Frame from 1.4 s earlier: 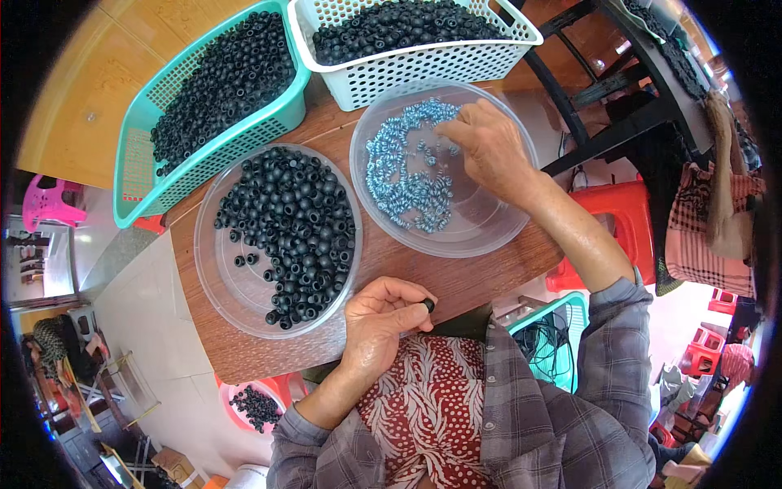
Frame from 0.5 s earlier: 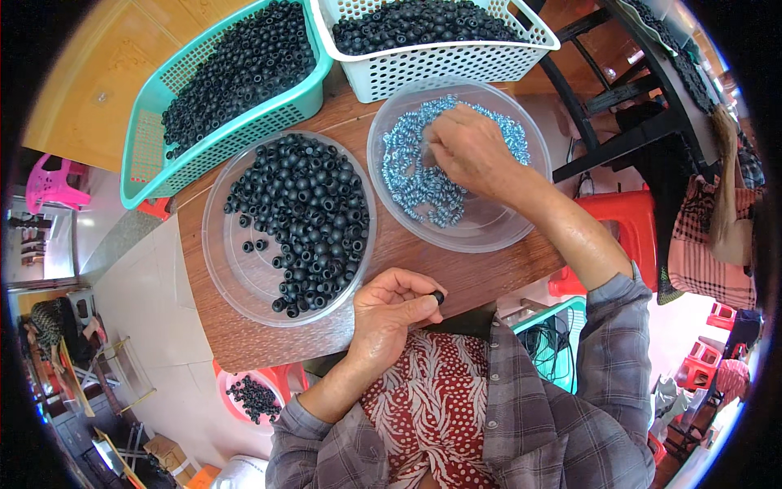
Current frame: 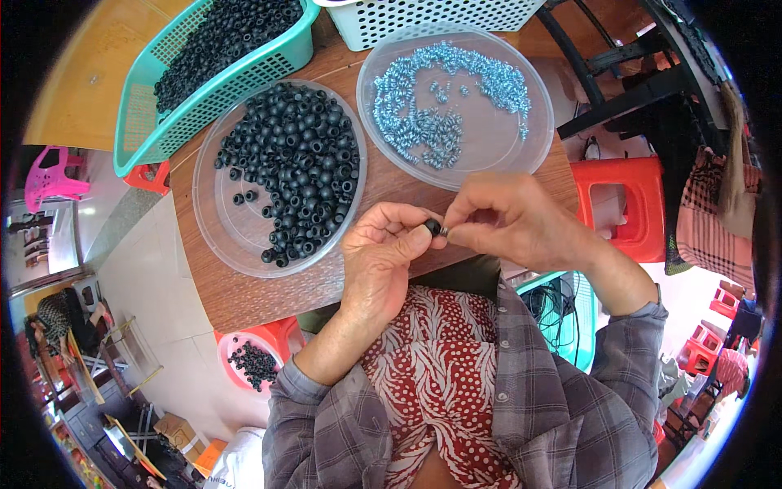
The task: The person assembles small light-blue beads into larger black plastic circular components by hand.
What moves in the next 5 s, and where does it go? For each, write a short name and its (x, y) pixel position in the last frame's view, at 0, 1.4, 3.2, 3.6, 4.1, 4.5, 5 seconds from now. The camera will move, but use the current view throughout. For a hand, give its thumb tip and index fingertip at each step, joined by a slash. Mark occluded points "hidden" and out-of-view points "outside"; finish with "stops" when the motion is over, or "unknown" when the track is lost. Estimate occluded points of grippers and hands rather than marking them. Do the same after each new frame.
black hollow plastic ball: (431, 227) (414, 268) (398, 277) (409, 268) stops
left hand: (424, 235)/(418, 219) (406, 271)/(406, 248) (387, 282)/(389, 265) (401, 272)/(402, 255) stops
right hand: (458, 234)/(456, 224) (318, 227)/(314, 214) (278, 192)/(272, 177) outside (267, 229)/(260, 234) (259, 240)/(254, 237) (255, 242)/(250, 238)

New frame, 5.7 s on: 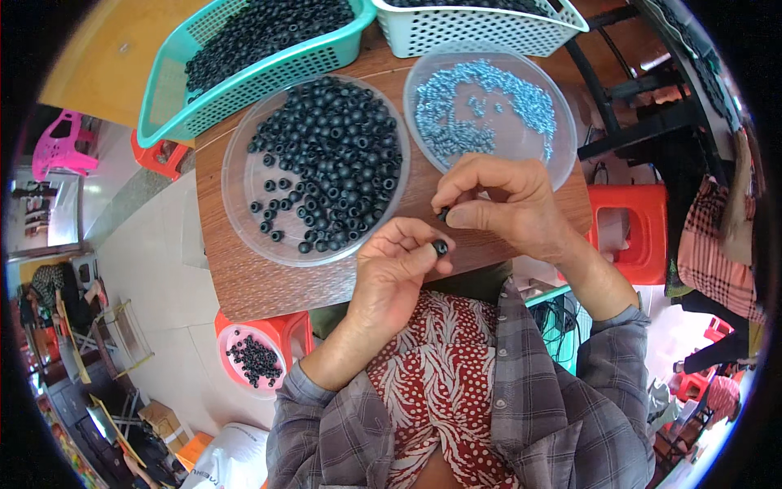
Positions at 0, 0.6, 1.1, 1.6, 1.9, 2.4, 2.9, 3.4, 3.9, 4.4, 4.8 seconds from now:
black hollow plastic ball: (440, 247) (453, 229) (455, 231) (454, 226) (459, 222) (467, 212) (469, 214) (463, 219) (467, 217) (478, 211) (527, 130)
small black plastic insert: (445, 214) (467, 224) (472, 221) (476, 218) (479, 216) (481, 212) (478, 216) (473, 218) (472, 220) hidden hidden
left hand: (429, 249)/(428, 236) (441, 233)/(437, 219) (441, 232)/(436, 222) (443, 229)/(436, 220) (446, 225)/(441, 214) (455, 213)/(450, 205) (460, 217)/(450, 209) (456, 223)/(447, 211) (454, 220)/(446, 205) (469, 221)/(461, 203) (438, 264)/(437, 238)
right hand: (454, 220)/(443, 207) (473, 235)/(473, 217) (482, 235)/(472, 218) (481, 222)/(480, 203) (481, 230)/(482, 208) (482, 228)/(489, 208) (480, 230)/(489, 212) (475, 233)/(481, 212) (473, 228)/(483, 209) (481, 229)/(493, 207) (519, 149)/(533, 122)

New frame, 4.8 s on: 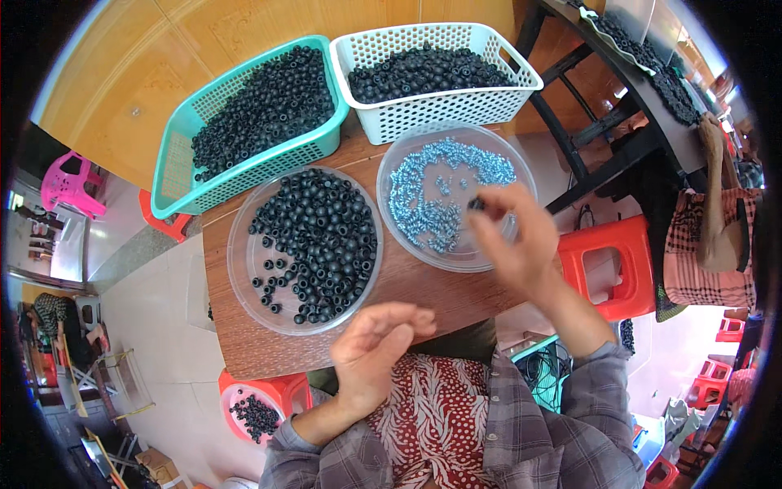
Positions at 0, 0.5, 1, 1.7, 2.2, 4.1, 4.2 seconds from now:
left hand: (406, 327)/(405, 306) (237, 302)/(226, 293) (257, 269)/(262, 254) (276, 283)/(282, 262) (290, 278)/(289, 260) (273, 280)/(288, 269) (270, 280)/(285, 270)
right hand: (472, 222)/(479, 197) (488, 51)/(492, 27) (492, 141)/(487, 131) (480, 183)/(473, 175) (470, 197)/(464, 188) (465, 215)/(460, 209) (465, 215)/(461, 209)

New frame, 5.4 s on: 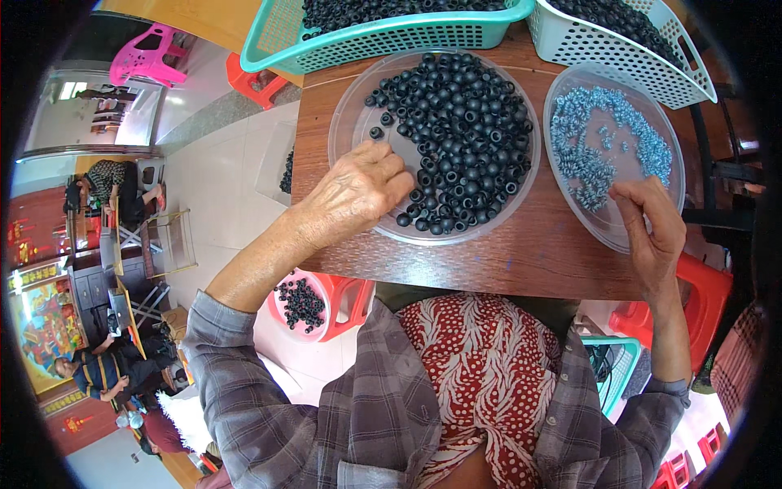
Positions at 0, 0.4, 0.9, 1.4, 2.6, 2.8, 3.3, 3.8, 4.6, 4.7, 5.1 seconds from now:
black hollow plastic ball: hidden (475, 230) (551, 245) (573, 234) (590, 236) (588, 245) (577, 248) (575, 260) (575, 250) stops
left hand: (386, 199)/(404, 186) (468, 242)/(466, 199) (542, 253)/(556, 235) (562, 245)/(566, 227) (574, 243)/(585, 231) (579, 249)/(581, 227) (568, 241)/(574, 234) (568, 252)/(574, 250) (562, 245)/(571, 236) stops
right hand: (623, 201)/(623, 193) (580, 238)/(581, 219) (560, 255)/(558, 238) (579, 246)/(577, 230) (594, 242)/(597, 230) (593, 255)/(605, 246) (569, 311)/(576, 290) (622, 142)/(620, 135) (591, 259)/(598, 247) (589, 260)/(599, 247) (593, 269)/(602, 248)

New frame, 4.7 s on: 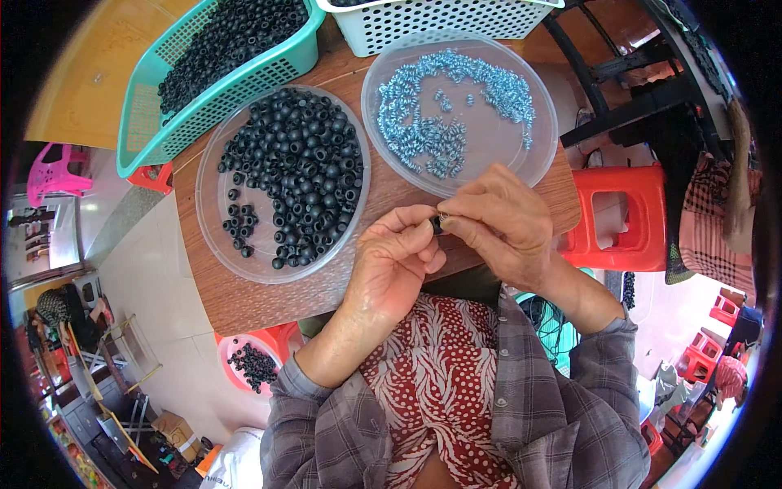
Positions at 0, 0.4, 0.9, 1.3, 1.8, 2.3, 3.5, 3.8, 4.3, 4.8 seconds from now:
black hollow plastic ball: (436, 224) (441, 224) (437, 216) (437, 197) (430, 202) (441, 210) (442, 222) (446, 222) (465, 181) (483, 138)
small black plastic insert: hidden hidden hidden (418, 235) (442, 225) (468, 214) (447, 224) (450, 225) hidden hidden
left hand: (417, 226)/(427, 214) (421, 226)/(430, 215) (418, 218)/(428, 205) (418, 200)/(430, 194) (406, 208)/(421, 203) (426, 214)/(426, 197) (432, 227)/(429, 214) (431, 228)/(425, 214) (440, 230)/(435, 221) (389, 291)/(381, 258)
right hand: (450, 228)/(450, 212) (461, 234)/(452, 211) (468, 239)/(463, 205) (443, 255)/(430, 222) (435, 263)/(416, 234) (474, 227)/(476, 202) (451, 246)/(455, 215) (447, 239)/(462, 210) (452, 237)/(461, 215) (479, 158)/(484, 130)

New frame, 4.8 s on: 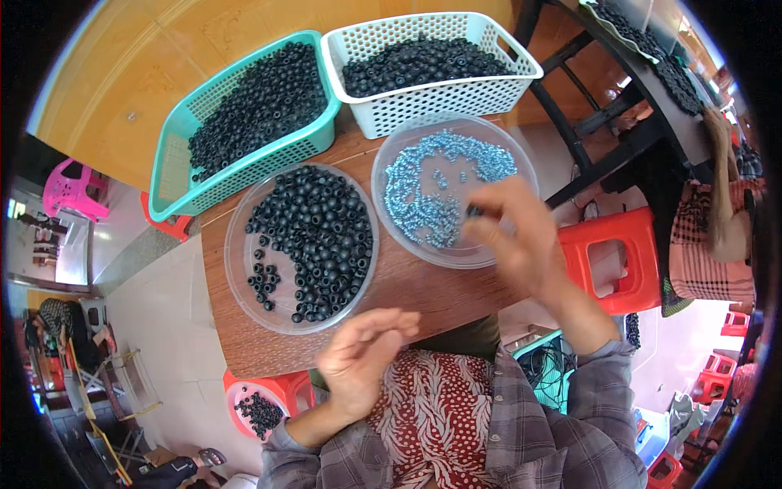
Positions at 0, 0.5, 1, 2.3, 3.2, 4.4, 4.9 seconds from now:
left hand: (396, 337)/(390, 311) (236, 288)/(227, 268) (278, 260)/(261, 241) (291, 310)/(284, 281) (302, 332)/(289, 308) (302, 315)/(295, 305) (307, 315)/(278, 315)
right hand: (471, 229)/(474, 206) (505, 54)/(508, 28) (507, 119)/(501, 101) (388, 267)/(373, 252) (374, 301)/(355, 281) stops

